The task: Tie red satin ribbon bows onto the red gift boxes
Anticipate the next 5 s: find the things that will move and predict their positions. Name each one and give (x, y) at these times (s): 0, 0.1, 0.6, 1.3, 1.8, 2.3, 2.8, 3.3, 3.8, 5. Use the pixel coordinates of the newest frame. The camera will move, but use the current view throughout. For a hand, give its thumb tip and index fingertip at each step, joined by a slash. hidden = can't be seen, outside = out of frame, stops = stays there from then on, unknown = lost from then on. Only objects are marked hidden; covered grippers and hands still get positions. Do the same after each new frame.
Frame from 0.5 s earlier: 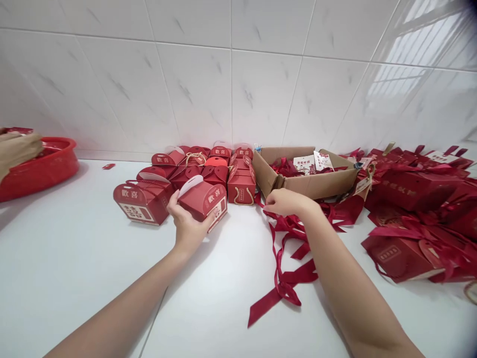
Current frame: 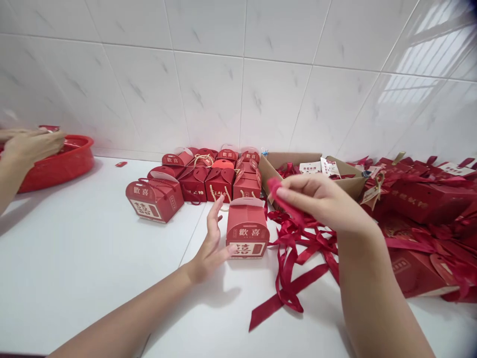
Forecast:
red gift box with rounded flaps and cream label: (247, 231) (246, 231) (246, 231) (246, 228) (246, 232) (250, 230) (251, 241) (252, 248) (253, 258) (245, 253)
red satin ribbon: (289, 214) (281, 240) (268, 245) (250, 265) (293, 217) (286, 244) (288, 234) (291, 240) (285, 254) (326, 281)
left hand: (237, 244)/(222, 201) (232, 243)/(223, 201) (223, 236)/(228, 240) (231, 253)/(242, 258) (221, 213)/(226, 212) (250, 260)/(246, 199) (249, 287)/(255, 217) (243, 294)/(235, 233) (246, 305)/(241, 249) (249, 287)/(235, 237)
right hand: (277, 194)/(278, 209) (261, 229)/(269, 241) (260, 237)/(279, 245) (242, 236)/(260, 250) (288, 175)/(301, 193) (253, 242)/(255, 222) (281, 245)/(275, 232) (283, 258)/(284, 244) (272, 253)/(284, 269) (299, 265)/(345, 280)

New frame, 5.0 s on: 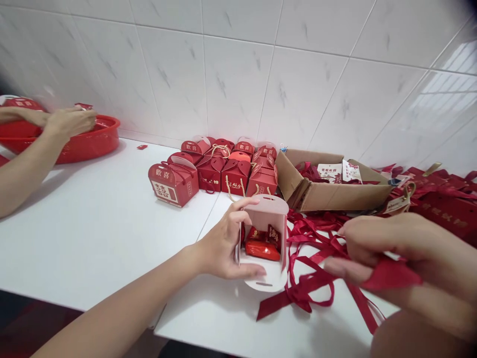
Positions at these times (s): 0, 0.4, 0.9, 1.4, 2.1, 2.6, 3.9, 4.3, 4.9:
red gift box with rounded flaps and cream label: (263, 244) (255, 216) (253, 218) (253, 227) (265, 235) stops
red satin ribbon: (358, 283) (291, 237) (288, 240) (290, 240) (302, 240) (311, 232) (301, 240) (301, 239) (298, 238)
left hand: (264, 277)/(256, 226) (250, 222)/(250, 189) (249, 226)/(245, 202) (255, 230)/(250, 209) (256, 246)/(261, 239) (262, 249)/(265, 237) (256, 251)/(265, 212) (256, 248)/(263, 211) (256, 248)/(265, 214)
right hand: (328, 262)/(380, 286) (276, 211)/(297, 214) (263, 215)/(287, 211) (269, 205)/(292, 218) (274, 202)/(276, 220) (287, 180)/(294, 198) (286, 218)/(290, 224) (283, 210)/(275, 202) (295, 203)/(285, 202)

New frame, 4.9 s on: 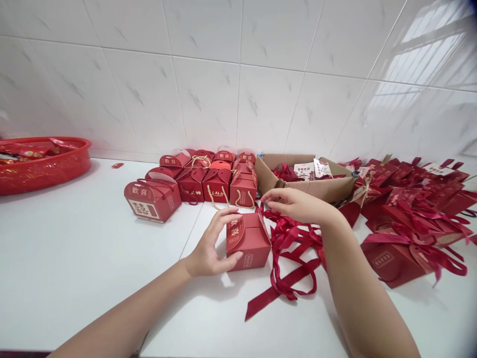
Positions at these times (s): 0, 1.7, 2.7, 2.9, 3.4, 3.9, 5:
red gift box with rounded flaps and cream label: (247, 241) (235, 230) stops
red satin ribbon: (275, 237) (288, 191) (253, 196) (253, 197) (289, 222) (266, 227) (264, 231)
left hand: (238, 253)/(243, 219) (266, 209)/(281, 185) (256, 196)/(262, 189) (258, 195)/(255, 182) (258, 204)/(256, 197) (240, 210)/(243, 213) (244, 208)/(246, 213)
right hand: (269, 205)/(262, 205) (326, 148)/(320, 153) (275, 164)/(262, 165) (295, 156)/(284, 156) (312, 154)/(309, 159) (273, 202)/(287, 208) (274, 204)/(290, 207)

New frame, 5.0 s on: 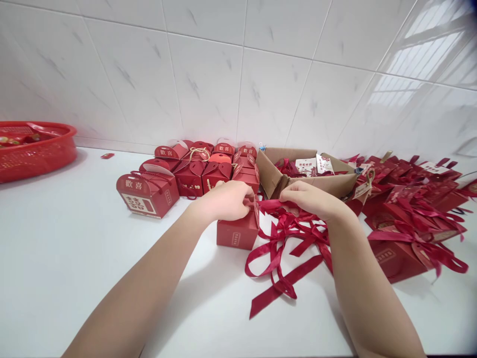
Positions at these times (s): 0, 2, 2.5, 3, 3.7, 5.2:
red gift box with rounded flaps and cream label: (238, 225) (242, 225) (243, 227) (249, 227) (242, 251) (242, 251)
red satin ribbon: (270, 229) (261, 235) (262, 236) (269, 240) (262, 215) (250, 205)
left hand: (248, 205)/(250, 210) (241, 208)/(230, 201) (238, 212)/(231, 204) (234, 208)/(230, 207) (213, 162)/(214, 167) (179, 127)/(168, 108)
right hand: (281, 201)/(298, 205) (242, 202)/(257, 219) (244, 205)/(256, 220) (241, 199)/(250, 216) (268, 183)/(266, 186) (324, 165)/(319, 165)

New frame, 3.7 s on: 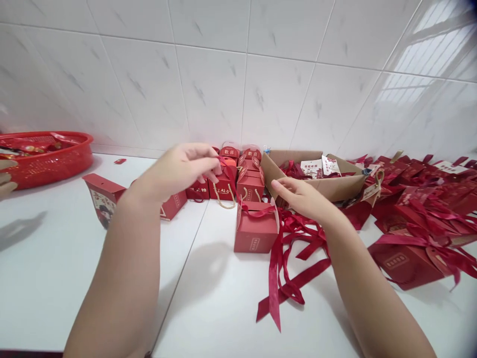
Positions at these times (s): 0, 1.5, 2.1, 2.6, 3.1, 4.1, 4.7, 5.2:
red satin ribbon: (267, 217) (255, 207) (249, 227) (248, 226) (251, 224) (256, 215) (257, 193) (257, 197)
left hand: (219, 165)/(220, 170) (187, 133)/(177, 116) (217, 136)/(212, 130) (242, 128)/(223, 118) (251, 134)/(230, 118) (274, 149)/(271, 143) (276, 168)/(269, 181) (264, 176)/(252, 190)
right hand: (272, 185)/(271, 188) (329, 167)/(324, 167) (318, 156)/(325, 149) (311, 139)/(310, 148) (313, 137)/(304, 144) (273, 160)/(260, 146) (281, 149)/(277, 163) (273, 186)/(270, 195)

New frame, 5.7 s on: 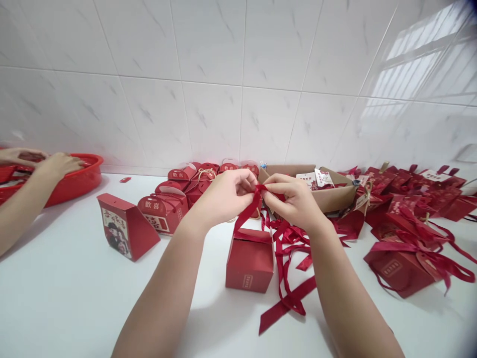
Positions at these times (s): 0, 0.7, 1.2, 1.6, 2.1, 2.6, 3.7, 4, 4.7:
red gift box with rounded flaps and cream label: (250, 261) (231, 255) (252, 266) stops
red satin ribbon: (257, 204) (232, 229) (251, 234) (253, 233) (255, 234) (254, 235) (253, 237) (255, 242) (261, 236)
left hand: (256, 196)/(260, 194) (176, 249)/(177, 248) (216, 243)/(210, 246) (225, 239)/(227, 232) (236, 242)/(240, 227) (244, 245)/(245, 233) (187, 193)/(188, 189) (234, 184)/(247, 174) (257, 219)/(243, 219)
right hand: (268, 194)/(271, 209) (326, 256)/(337, 270) (274, 242)/(271, 232) (275, 248)/(279, 248) (274, 245)/(281, 256) (266, 246)/(281, 257) (329, 232)/(327, 230) (303, 191)/(303, 199) (295, 193)/(298, 203)

